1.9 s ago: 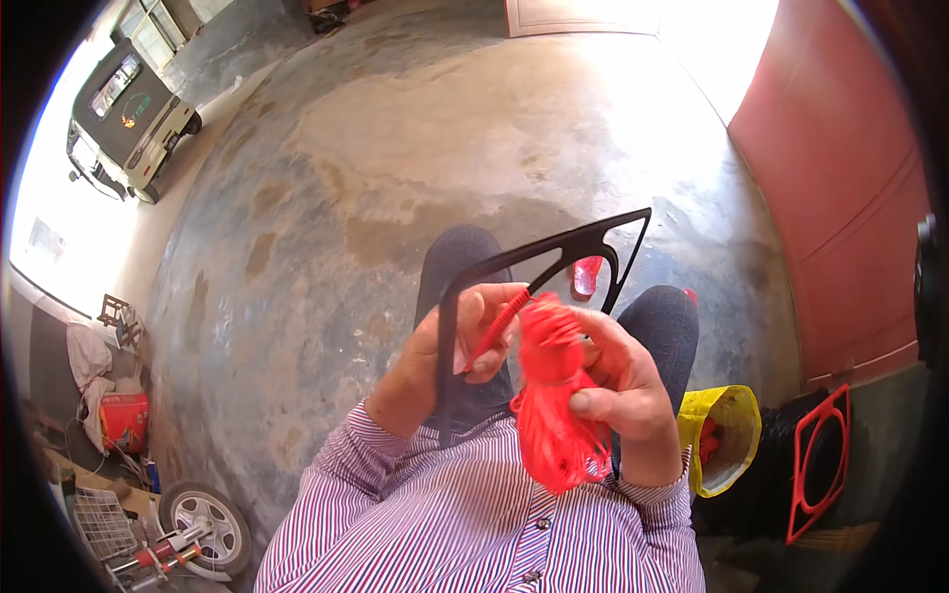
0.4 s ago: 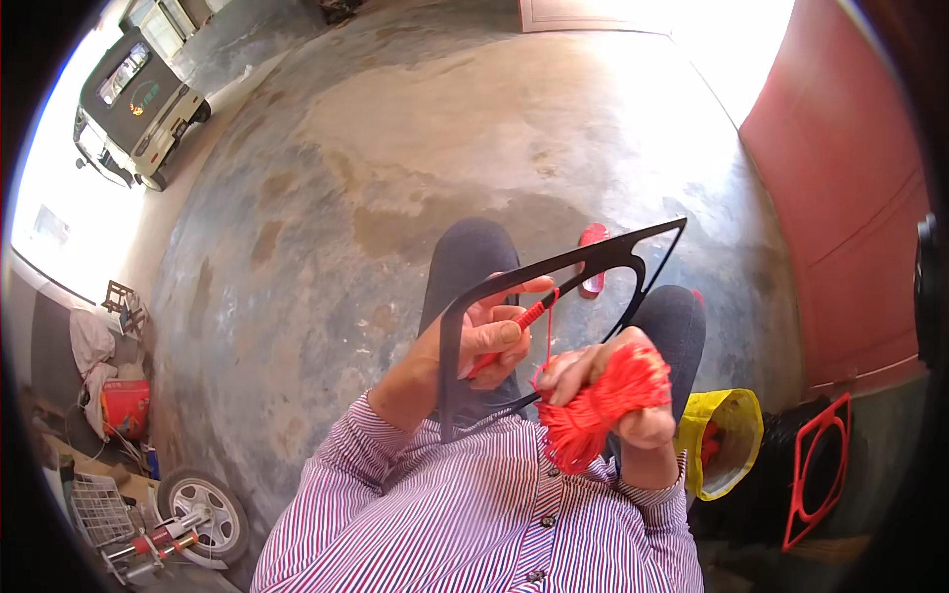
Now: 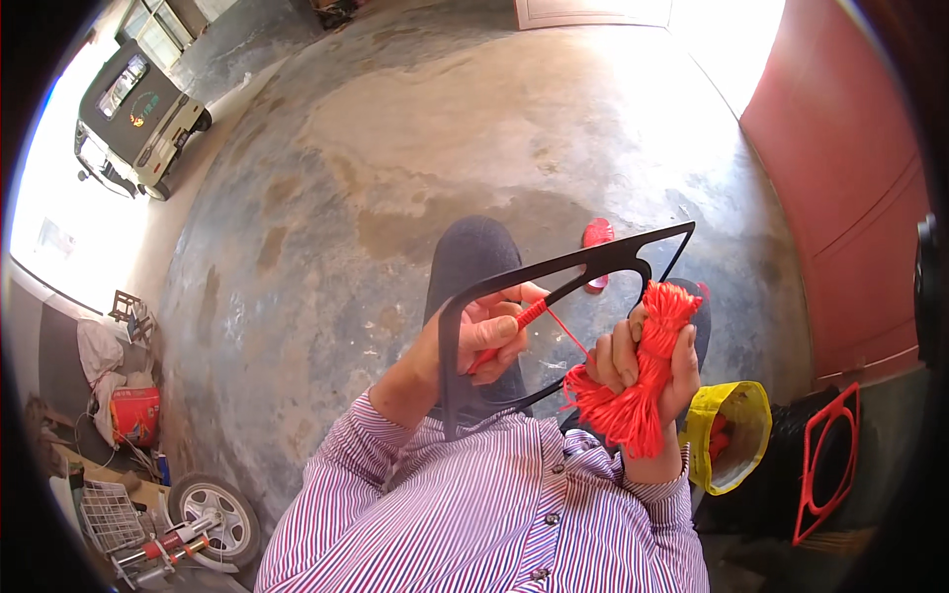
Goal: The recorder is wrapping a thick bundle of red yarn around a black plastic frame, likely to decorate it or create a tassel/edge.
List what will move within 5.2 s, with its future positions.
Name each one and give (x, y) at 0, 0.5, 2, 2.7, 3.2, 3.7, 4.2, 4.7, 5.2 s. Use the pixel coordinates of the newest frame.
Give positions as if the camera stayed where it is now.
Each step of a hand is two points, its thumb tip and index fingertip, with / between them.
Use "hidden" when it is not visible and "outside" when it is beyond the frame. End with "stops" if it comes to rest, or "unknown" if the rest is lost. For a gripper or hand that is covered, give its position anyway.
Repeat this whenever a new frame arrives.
black plastic frame: (552, 323) (548, 307) (528, 307) (481, 290) (474, 287) (459, 288) (461, 292) (517, 300) (538, 322)
bundle of red yarn: (638, 374) (549, 402) (626, 362) (698, 391) (686, 381) (670, 387) (671, 380) (541, 388) (535, 325)
left hand: (513, 318)/(544, 290) (478, 288)/(534, 285) (431, 270)/(522, 282) (419, 282)/(449, 248) (413, 281)/(442, 256) (409, 245)/(444, 278) (407, 277)/(437, 263) (441, 277)/(505, 281) (532, 330)/(560, 308)
right hand: (695, 320)/(640, 336) (567, 392)/(564, 311) (668, 328)/(637, 318) (742, 330)/(711, 342) (713, 325)/(678, 337) (702, 328)/(661, 342) (698, 323)/(660, 337) (573, 398)/(543, 300) (553, 333)/(571, 295)

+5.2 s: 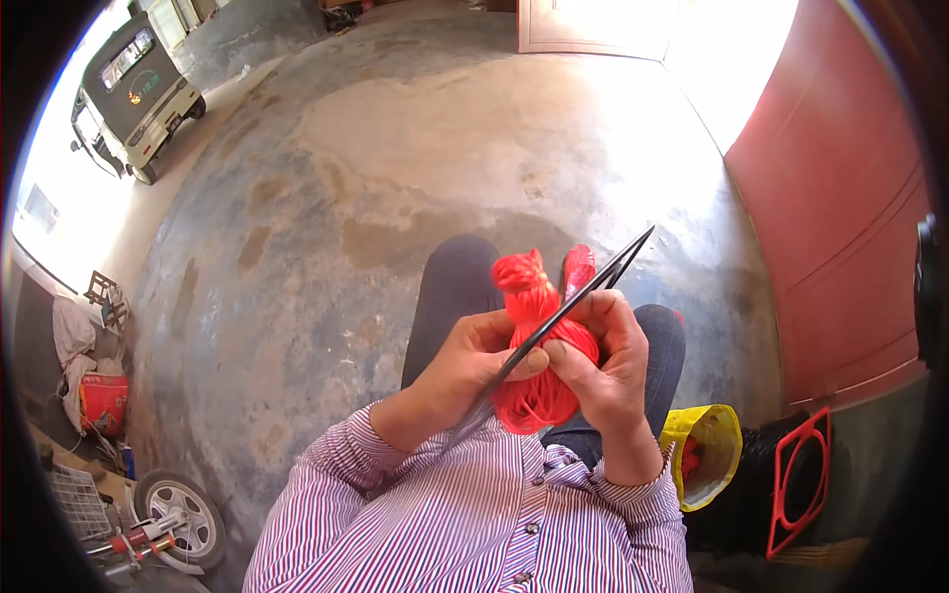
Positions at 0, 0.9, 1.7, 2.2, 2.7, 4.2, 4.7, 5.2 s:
black plastic frame: (540, 338) (512, 305) (500, 306) (509, 309) (540, 310) (541, 321) (517, 306) (515, 306)
bundle of red yarn: (537, 341) (616, 350) (648, 366) (616, 377) (544, 334) (645, 364) (641, 372) (573, 372)
left hand: (535, 345)/(559, 326) (426, 257)/(504, 283) (458, 285)/(476, 270) (471, 284)/(492, 271) (507, 285)/(548, 295) (508, 314)/(537, 304) (483, 299)/(502, 268) (478, 296)/(496, 266)
right hand: (553, 349)/(571, 315) (642, 324)/(604, 299) (684, 321)/(648, 334) (645, 330)/(609, 340) (551, 340)/(566, 298) (696, 328)/(647, 311) (699, 329)/(638, 334) (570, 335)/(552, 336)

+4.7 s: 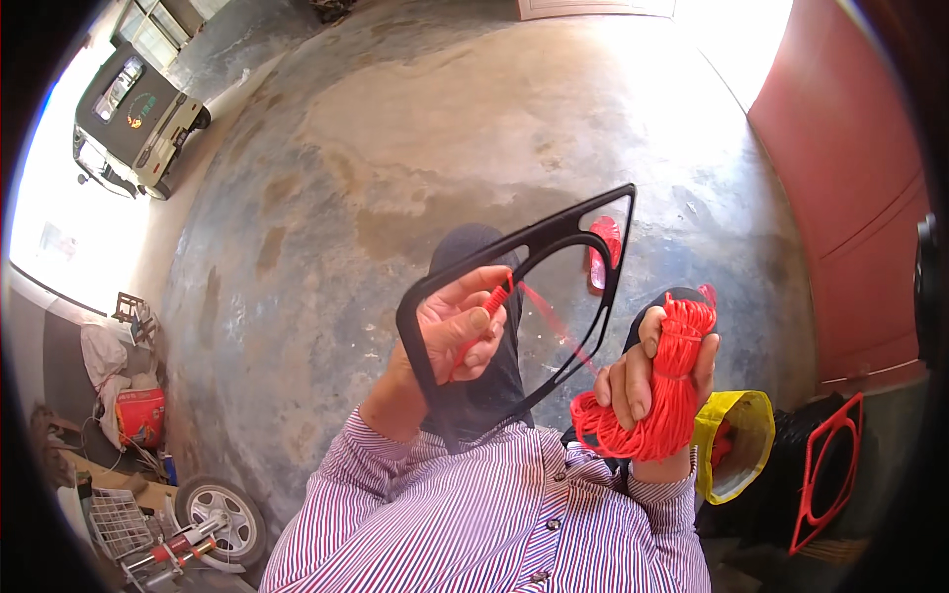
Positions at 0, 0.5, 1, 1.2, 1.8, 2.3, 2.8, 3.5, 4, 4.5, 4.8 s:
black plastic frame: (519, 311) (517, 311) (526, 318) (532, 318) (551, 319) (577, 325) (604, 369) (538, 325) (537, 319) (559, 323) (569, 323)
bundle of red yarn: (658, 385) (586, 380) (602, 381) (610, 376) (545, 393) (546, 360) (589, 324) (632, 409) (606, 352) (549, 387) (538, 344)
left hand: (479, 309)/(502, 268) (473, 305)/(495, 266) (484, 301)/(508, 279) (488, 308)/(515, 286) (465, 274)/(544, 291) (521, 345)/(564, 322) (494, 310)/(577, 322) (501, 317)/(533, 281) (488, 302)/(525, 281) (456, 276)/(550, 290) (490, 295)/(555, 301)
right hand: (727, 334)/(656, 343) (580, 341)/(564, 338) (610, 337)/(585, 351) (626, 320)/(592, 341) (555, 399)/(543, 316) (611, 331)/(586, 318) (634, 295)/(589, 284) (689, 392)/(631, 374) (646, 339)/(625, 295) (540, 386)/(569, 327) (532, 342)/(575, 310)

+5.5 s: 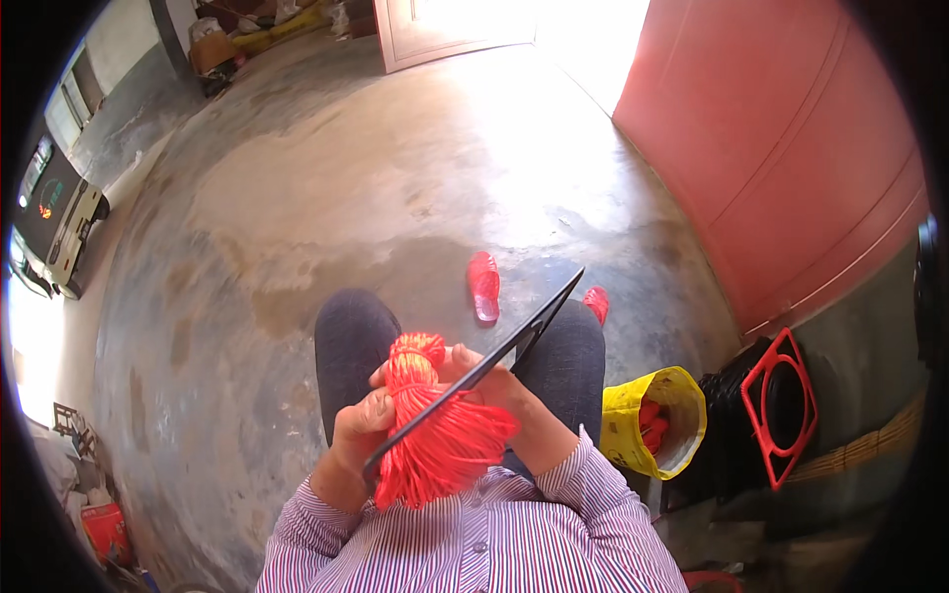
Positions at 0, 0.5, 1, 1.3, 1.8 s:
black plastic frame: (474, 377) (474, 387) (478, 397) (444, 385) (413, 373)
bundle of red yarn: (430, 423) (432, 422) (405, 365) (450, 303) (464, 357)
left hand: (379, 403)/(418, 373) (401, 419)/(417, 371) (359, 393)/(429, 371) (351, 364)/(451, 379) (383, 379)/(406, 329)
right hand: (461, 352)/(396, 365) (448, 386)/(380, 388) (408, 321)/(350, 328) (473, 252)/(435, 256) (505, 336)/(463, 310)

